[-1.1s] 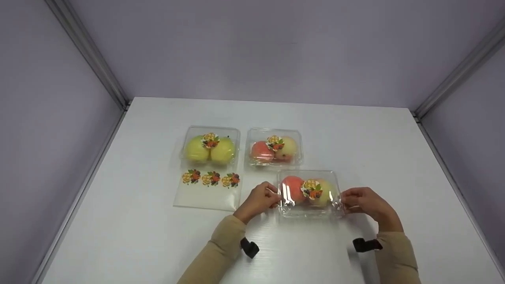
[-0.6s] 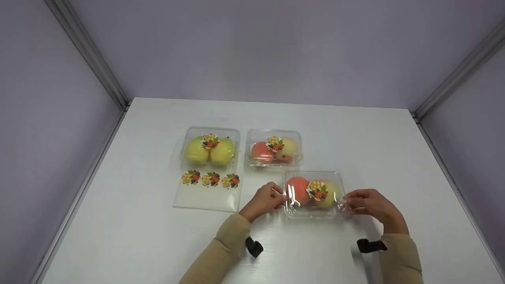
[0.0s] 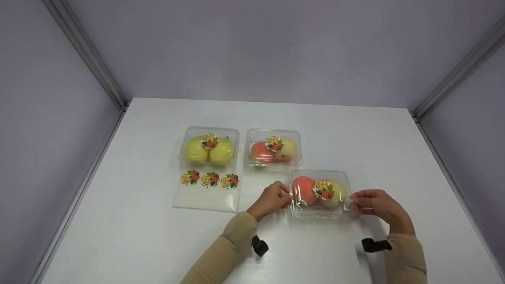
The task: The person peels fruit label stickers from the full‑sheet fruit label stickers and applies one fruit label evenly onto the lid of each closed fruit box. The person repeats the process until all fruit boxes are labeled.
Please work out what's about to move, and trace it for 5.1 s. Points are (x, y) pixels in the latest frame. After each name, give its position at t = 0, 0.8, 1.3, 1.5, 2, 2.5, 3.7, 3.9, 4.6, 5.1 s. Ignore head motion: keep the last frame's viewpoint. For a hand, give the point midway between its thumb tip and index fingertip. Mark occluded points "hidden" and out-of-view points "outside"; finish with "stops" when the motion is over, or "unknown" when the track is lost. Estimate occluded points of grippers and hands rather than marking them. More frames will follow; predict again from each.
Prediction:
clear plastic box with red and pale yellow fruit: (320, 193) (331, 192) (334, 192) (335, 190) (336, 185) (336, 182) (337, 181) (337, 180) (338, 172) (338, 169)
left hand: (291, 194) (299, 193) (303, 191) (304, 189) (307, 183) (307, 179) (285, 199) (283, 198) (274, 198) (275, 198)
right hand: (349, 198) (358, 199) (361, 198) (362, 196) (362, 190) (363, 188) (364, 195) (364, 193) (365, 185) (365, 181)

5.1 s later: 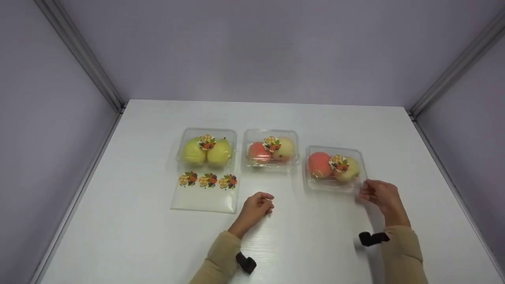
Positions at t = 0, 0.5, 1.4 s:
clear plastic box with red and pale yellow fruit: (335, 168) (335, 163) (333, 153)
right hand: (362, 180) (361, 174) (357, 164)

